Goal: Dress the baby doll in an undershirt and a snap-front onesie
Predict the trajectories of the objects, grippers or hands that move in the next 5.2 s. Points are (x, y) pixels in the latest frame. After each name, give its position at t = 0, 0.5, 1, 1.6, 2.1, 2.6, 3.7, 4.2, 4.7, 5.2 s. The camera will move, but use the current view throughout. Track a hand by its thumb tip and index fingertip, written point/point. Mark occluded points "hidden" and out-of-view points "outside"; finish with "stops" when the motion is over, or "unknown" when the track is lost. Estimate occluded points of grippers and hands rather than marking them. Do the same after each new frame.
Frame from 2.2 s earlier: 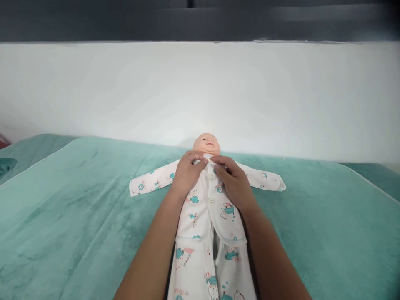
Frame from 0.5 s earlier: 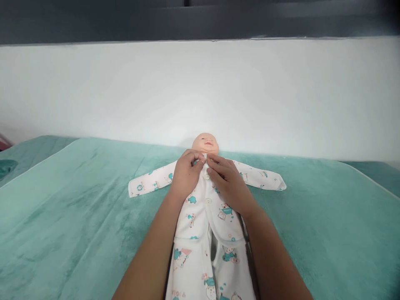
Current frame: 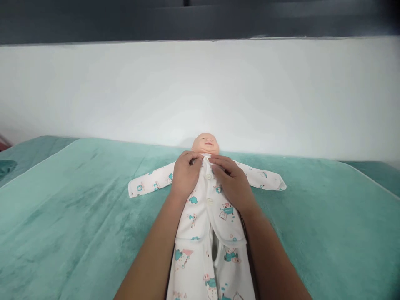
left hand: (200, 159)/(204, 161) (202, 159)/(208, 159) (199, 161)/(211, 159) (210, 165)/(215, 167) (210, 176)/(216, 177) (210, 177)/(210, 181) (208, 177)/(208, 182) (209, 180)/(207, 183) (209, 179)/(208, 181) (209, 181)/(213, 181)
right hand: (215, 167)/(208, 162) (213, 167)/(206, 160) (215, 167)/(209, 163) (223, 174)/(208, 159) (224, 176)/(218, 175) (218, 178)/(215, 177) (214, 179)/(213, 171) (214, 178)/(212, 172) stops

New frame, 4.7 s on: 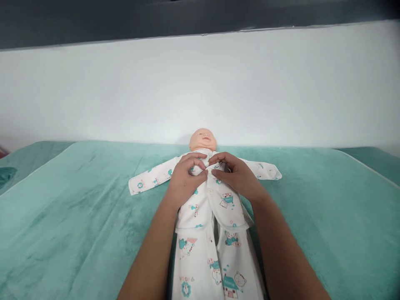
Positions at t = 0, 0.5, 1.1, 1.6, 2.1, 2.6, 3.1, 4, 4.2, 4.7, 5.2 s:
left hand: (206, 171)/(205, 173) (207, 174)/(210, 173) (205, 166)/(210, 166) (209, 167)/(206, 172) (208, 188)/(210, 189) (209, 196)/(209, 196) (209, 194)/(206, 195) (208, 190)/(206, 195) (207, 186)/(208, 191) (211, 187)/(207, 184) (208, 169)/(209, 159)
right hand: (215, 172)/(210, 164) (214, 170)/(212, 164) (218, 169)/(214, 167) (222, 168)/(220, 172) (219, 176)/(212, 177) (215, 186)/(216, 192) (215, 192)/(219, 200) (212, 194)/(212, 198) (212, 194)/(212, 196) (211, 195)/(213, 193) (221, 185)/(220, 184)

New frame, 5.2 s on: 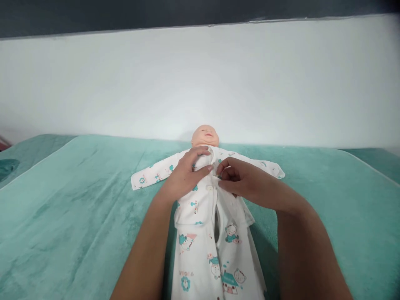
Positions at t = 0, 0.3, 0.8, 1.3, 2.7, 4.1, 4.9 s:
baby doll: (205, 137) (205, 137) (205, 137) (205, 137) (195, 139) (210, 135) (211, 133)
white printed snap-front baby shirt: (206, 193) (208, 193) (252, 177) (249, 165) (134, 191) (140, 188) (275, 180)
left hand: (211, 166)/(212, 155) (210, 171)/(208, 157) (180, 163)/(181, 161) (182, 159)/(186, 153) (168, 162)/(174, 162) (173, 165)/(177, 156) (208, 159)/(216, 148)
right hand: (223, 183)/(223, 181) (219, 178)/(231, 182) (252, 164)/(265, 177) (228, 160)/(220, 153) (179, 169)/(179, 172) (182, 157)/(182, 154) (239, 167)/(231, 153)

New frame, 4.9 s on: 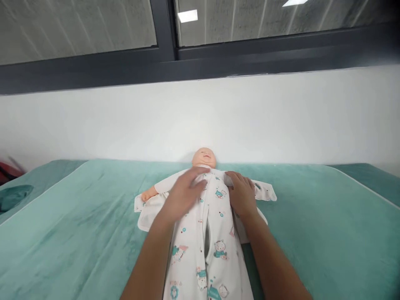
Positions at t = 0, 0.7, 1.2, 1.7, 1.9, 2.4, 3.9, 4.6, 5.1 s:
baby doll: (204, 160) (201, 159) (182, 157) (189, 161) (196, 193) stops
white printed snap-front baby shirt: (258, 200) (249, 207) (237, 207) hidden hidden hidden hidden hidden hidden
white printed baby pants: (203, 246) (203, 246) (203, 246) (203, 246) (193, 243) (194, 246) (202, 266) outside outside
left hand: (203, 182)/(209, 172) (228, 182)/(228, 176) (204, 175)/(211, 169) (223, 176)/(224, 175) (191, 180)/(190, 174) (188, 187)/(182, 185) (181, 232)/(176, 223) (181, 256)/(176, 245) (183, 270)/(178, 271)
right hand: (234, 187)/(226, 174) (246, 181)/(245, 172) (259, 182)/(260, 176) (249, 176)/(249, 164) (210, 182)/(208, 173) (203, 187)/(207, 181) (220, 223)/(221, 224) (225, 247)/(229, 240) (229, 258)/(233, 265)

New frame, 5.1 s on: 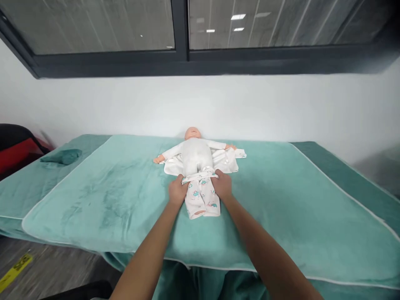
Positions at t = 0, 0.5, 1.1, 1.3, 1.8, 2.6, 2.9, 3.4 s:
white printed baby pants: (202, 194) (201, 198) (201, 197) (202, 200) (202, 201) (205, 261) (203, 254) (182, 209)
left hand: (189, 181)/(187, 183) (196, 198)/(192, 188) (198, 209)/(190, 190) (196, 206)/(189, 202) (201, 225)/(191, 197) outside/(181, 264) (186, 241)/(173, 229) (127, 160)/(109, 159)
right hand: (212, 177)/(214, 180) (208, 195)/(210, 180) (208, 196)/(212, 185) (208, 194)/(213, 194) (208, 225)/(211, 198) (223, 246)/(217, 240) (207, 252)/(213, 232) (236, 160)/(248, 151)

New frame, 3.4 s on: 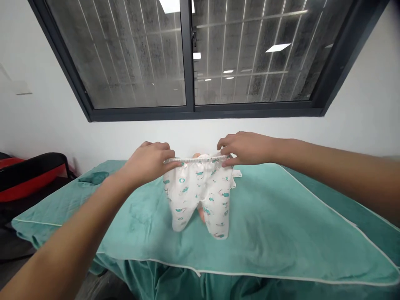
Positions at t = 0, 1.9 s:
baby doll: (197, 156) (161, 177)
white printed baby pants: (200, 190) (181, 197)
right hand: (222, 165)/(229, 163) (167, 163)/(166, 157)

